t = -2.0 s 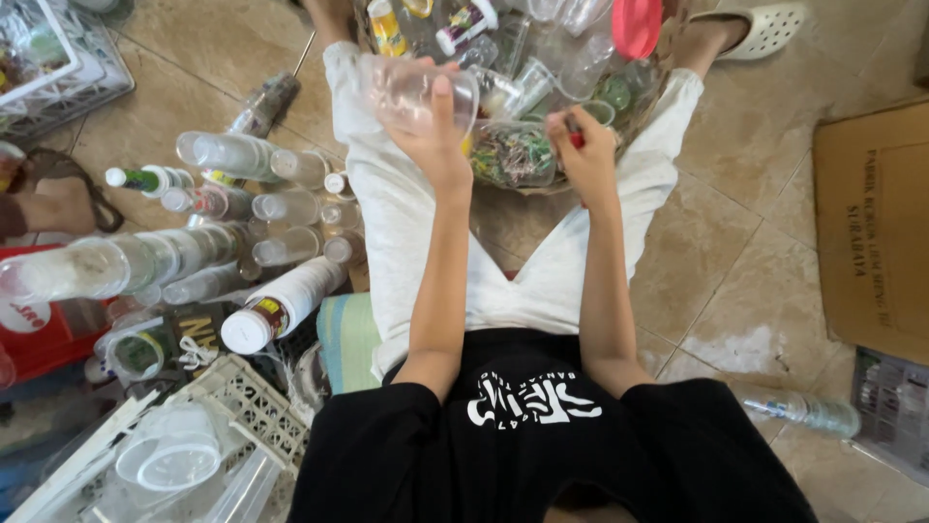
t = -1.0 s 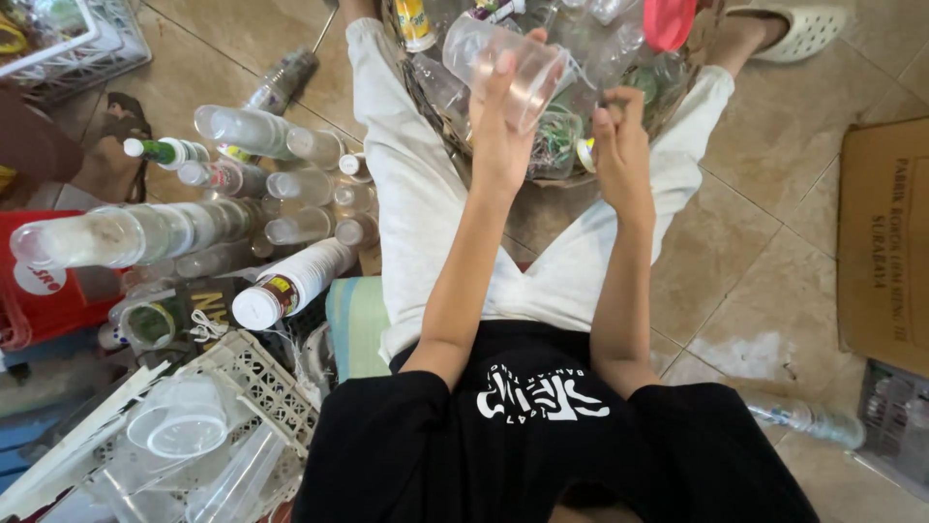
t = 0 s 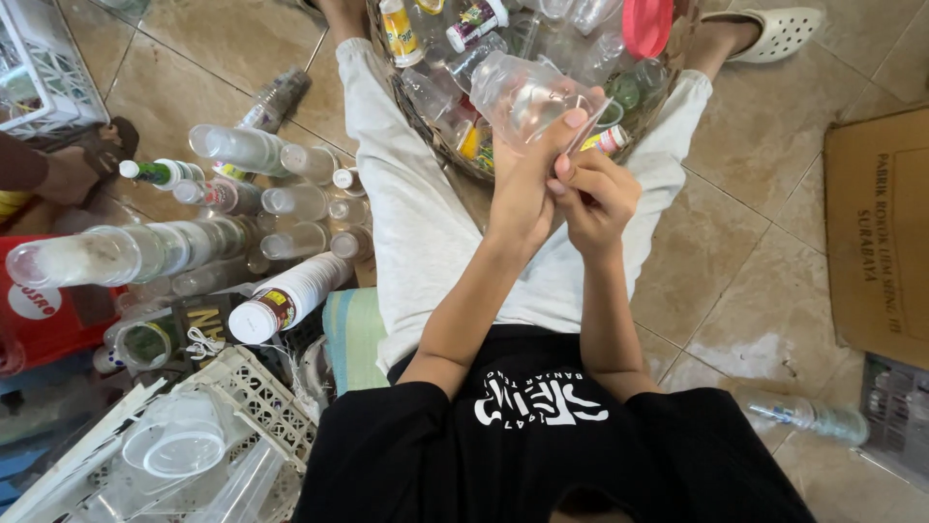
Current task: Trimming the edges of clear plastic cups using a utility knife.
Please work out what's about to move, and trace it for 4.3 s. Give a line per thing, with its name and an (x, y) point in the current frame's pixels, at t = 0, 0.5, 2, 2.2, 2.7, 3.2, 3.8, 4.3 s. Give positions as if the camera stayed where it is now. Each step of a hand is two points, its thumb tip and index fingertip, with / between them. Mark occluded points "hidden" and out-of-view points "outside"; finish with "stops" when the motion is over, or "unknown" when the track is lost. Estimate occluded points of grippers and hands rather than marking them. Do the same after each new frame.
clear plastic cup: (537, 105) (548, 109) (548, 104) (556, 104) (565, 121) (520, 102) (514, 107) (527, 104)
red utility knife: (569, 160) (579, 153) (590, 152) (597, 145) (625, 156) (588, 161) (610, 178) (628, 172)
left hand: (583, 112)/(536, 88) (590, 117)/(547, 94) (583, 120)/(538, 85) (591, 123)/(535, 87) (607, 136)/(550, 86) (505, 95)/(549, 70) (511, 111)/(518, 61) (536, 103)/(535, 63)
right hand: (551, 179)/(550, 173) (550, 179)/(551, 169) (595, 126)/(602, 100) (607, 122)/(615, 96) (663, 106)/(646, 87) (584, 160)/(586, 143) (551, 178)/(560, 172) (564, 158)/(573, 151)

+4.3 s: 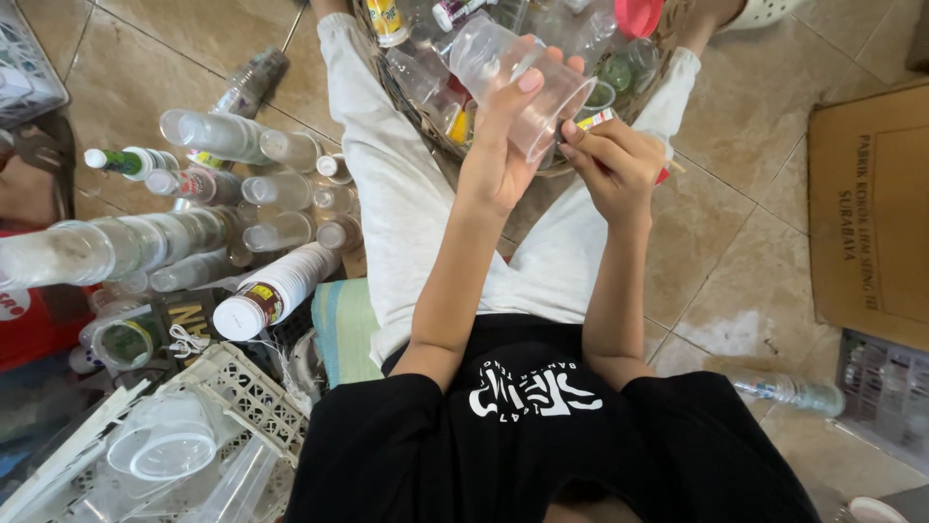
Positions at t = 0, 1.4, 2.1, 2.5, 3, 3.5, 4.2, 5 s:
clear plastic cup: (520, 86) (478, 91) (498, 95) (521, 100) (531, 104) (424, 83) (420, 90) (512, 78)
red utility knife: (624, 157) (572, 162) (579, 157) (594, 152) (614, 143) (588, 141) (587, 147) (620, 130)
left hand: (530, 85)/(528, 42) (451, 88)/(455, 38) (482, 82)/(483, 40) (507, 77)/(510, 50) (524, 79)/(534, 56) (377, 48)/(403, 33) (372, 54)/(401, 33) (507, 78)/(519, 41)
right hand: (558, 143)/(567, 135) (531, 164)/(535, 151) (541, 151)/(548, 136) (562, 141)/(571, 134) (586, 136)/(594, 128) (565, 130)/(556, 103) (563, 129)/(548, 111) (582, 111)/(625, 48)

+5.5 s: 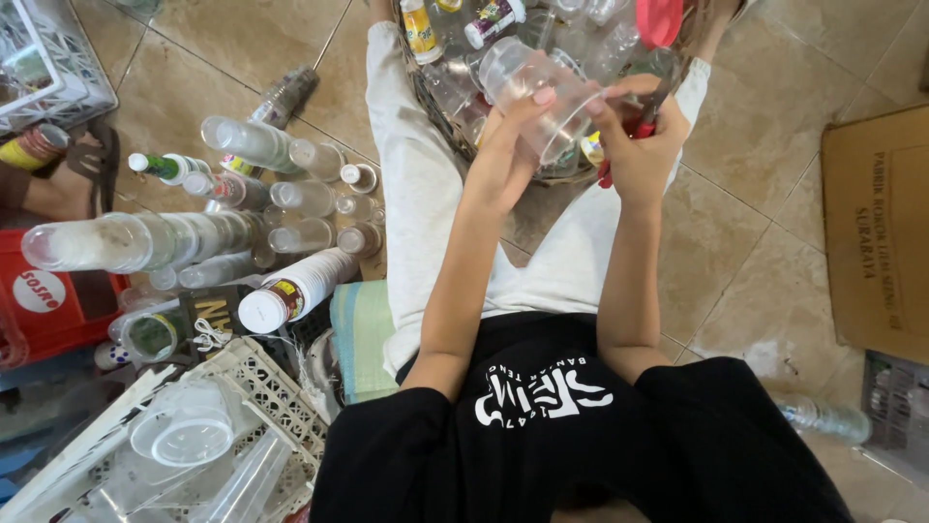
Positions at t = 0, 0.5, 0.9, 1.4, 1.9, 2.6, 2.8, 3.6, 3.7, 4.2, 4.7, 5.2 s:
clear plastic cup: (539, 97) (533, 100) (534, 92) (499, 94) (519, 108) (544, 139) (544, 135) (549, 117) (550, 109) (542, 97) (538, 120) (532, 132)
red utility knife: (637, 131) (642, 136) (622, 139) (623, 130) (617, 168) hidden hidden (594, 157) (602, 154) (595, 156) (588, 158) (582, 156)
left hand: (541, 105)/(543, 63) (541, 105)/(520, 57) (527, 102)/(522, 67) (496, 104)/(497, 61) (539, 124)/(511, 42) (578, 142)/(520, 82) (578, 140)/(521, 82) (574, 112)/(546, 71) (556, 99)/(542, 60) (540, 102)/(519, 43) (536, 101)/(550, 89) (533, 106)/(539, 116)
right hand: (591, 103)/(613, 97) (589, 106)/(602, 102) (587, 106)/(592, 107) (605, 128)/(591, 100) (649, 154)/(599, 172) (617, 168)/(578, 193) (620, 151)/(576, 174) (636, 136)/(577, 146) (637, 141)/(594, 177) (619, 145)/(596, 144) (601, 149)/(590, 177) (598, 147)/(582, 165)

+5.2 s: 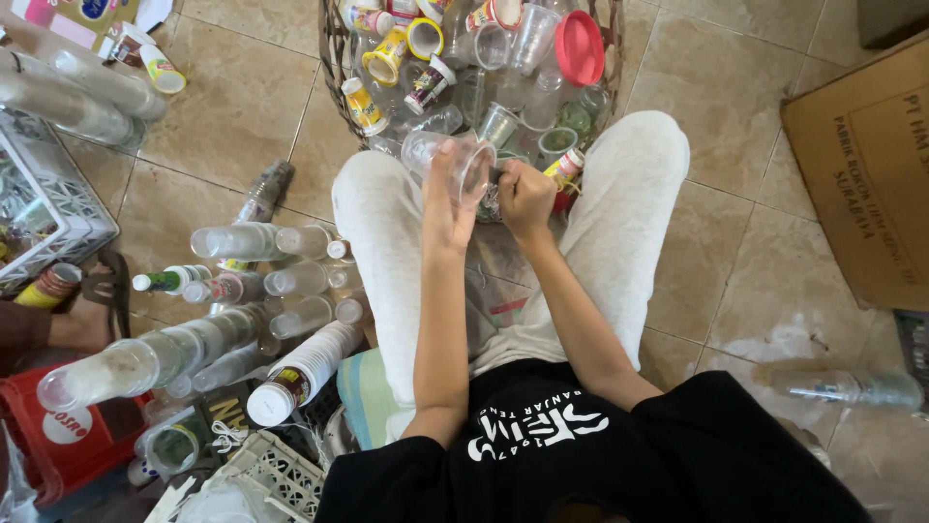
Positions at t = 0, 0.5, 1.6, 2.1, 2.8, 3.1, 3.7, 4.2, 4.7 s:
clear plastic cup: (449, 166) (448, 160) (436, 144) (453, 154) (445, 150) (447, 150) (463, 161) (465, 153) (464, 153)
red utility knife: (502, 176) (505, 179) (503, 193) (506, 194) (499, 203) (505, 203) (529, 189) stops
left hand: (442, 144)/(452, 151) (440, 139)/(452, 147) (414, 147)/(425, 104) (446, 154)/(448, 118) (432, 148)/(442, 117) (435, 145)/(464, 128) (447, 140)/(480, 134) (441, 135)/(480, 127) (446, 143)/(468, 127)
right hand: (512, 165)/(506, 183) (517, 168)/(506, 180) (518, 176)/(501, 178) (508, 194)/(503, 154) (503, 189)/(492, 156) (500, 190)/(493, 154) (511, 192)/(498, 167) (513, 184)/(499, 157) (507, 190)/(504, 160)

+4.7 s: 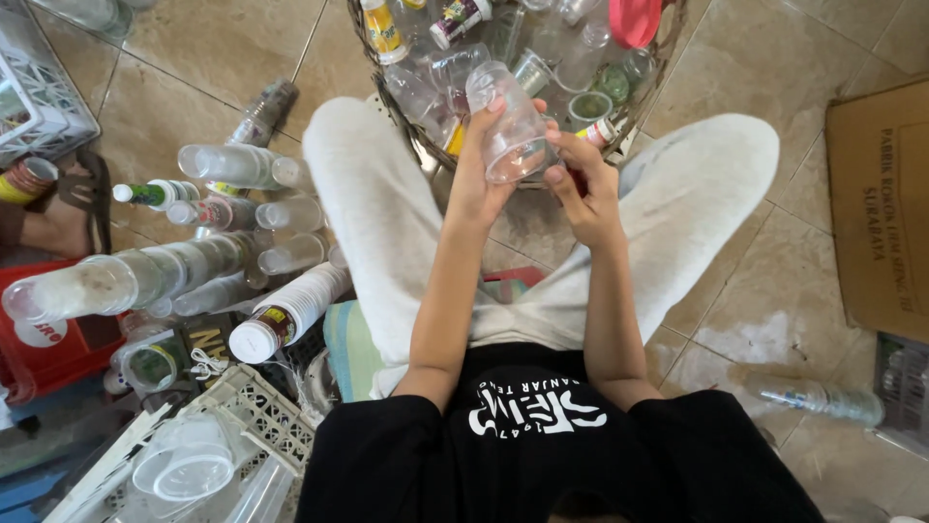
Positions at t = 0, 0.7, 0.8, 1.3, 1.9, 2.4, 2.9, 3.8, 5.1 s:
clear plastic cup: (509, 122) (503, 123) (498, 121) (513, 124) (505, 124) (491, 111) (500, 117) (476, 109) (481, 123)
red utility knife: (570, 176) (562, 171) (557, 172) (567, 177) (564, 173) (552, 151) (581, 146) (531, 162) (582, 154)
left hand: (493, 108)/(518, 92) (482, 107)/(508, 90) (478, 107)/(503, 90) (493, 94)/(532, 94) (487, 98)/(521, 95) (477, 95)/(505, 82) (485, 98)/(497, 83) (458, 88)/(465, 71) (470, 103)/(495, 99)
right hand: (549, 172)/(552, 137) (547, 166)/(544, 130) (543, 167)/(543, 126) (560, 169)/(554, 134) (550, 168)/(547, 128) (531, 141)/(534, 112) (575, 128)/(584, 92) (519, 157)/(516, 131) (568, 140)/(564, 129)

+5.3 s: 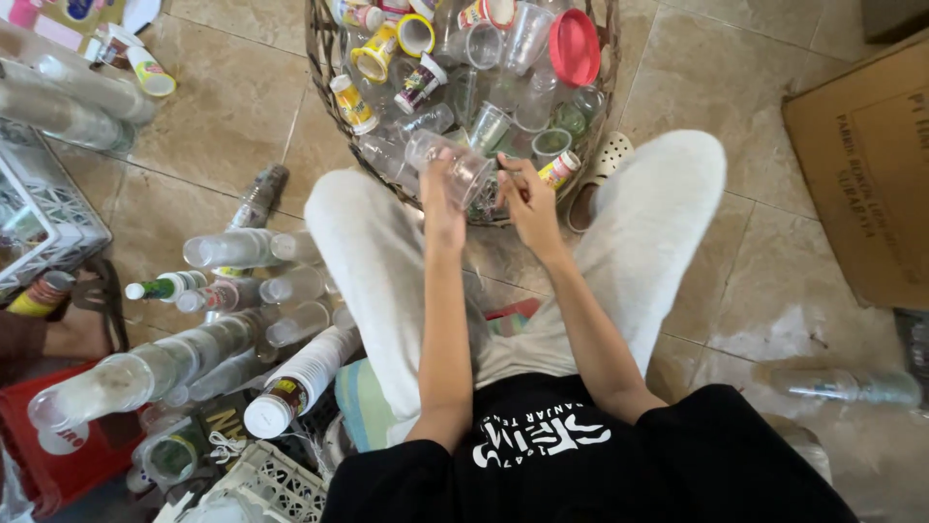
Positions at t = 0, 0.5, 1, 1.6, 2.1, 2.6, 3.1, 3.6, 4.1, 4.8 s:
clear plastic cup: (451, 169) (449, 175) (462, 175) (434, 176) (441, 175) (453, 168) (452, 163) (413, 161) (414, 171) hidden
red utility knife: (517, 186) (512, 194) (535, 205) (524, 201) (495, 223) (503, 207) (510, 198) (490, 188) (489, 203) (468, 198)
left hand: (440, 154)/(447, 146) (442, 150)/(462, 148) (467, 159)/(458, 157) (432, 158)/(432, 158) (435, 156)/(446, 156) (437, 147)/(454, 138) (437, 142)/(459, 136) (394, 143)/(413, 135) (426, 155)/(425, 157) (344, 110)/(367, 31)
right hand: (502, 174)/(497, 164) (495, 187)/(486, 173) (518, 196)/(515, 174) (515, 183)/(513, 162) (468, 222)/(466, 204) (479, 203)/(478, 188) (485, 191)/(484, 175) (481, 164)/(476, 138) (483, 214)/(490, 194) (468, 197)/(473, 185)

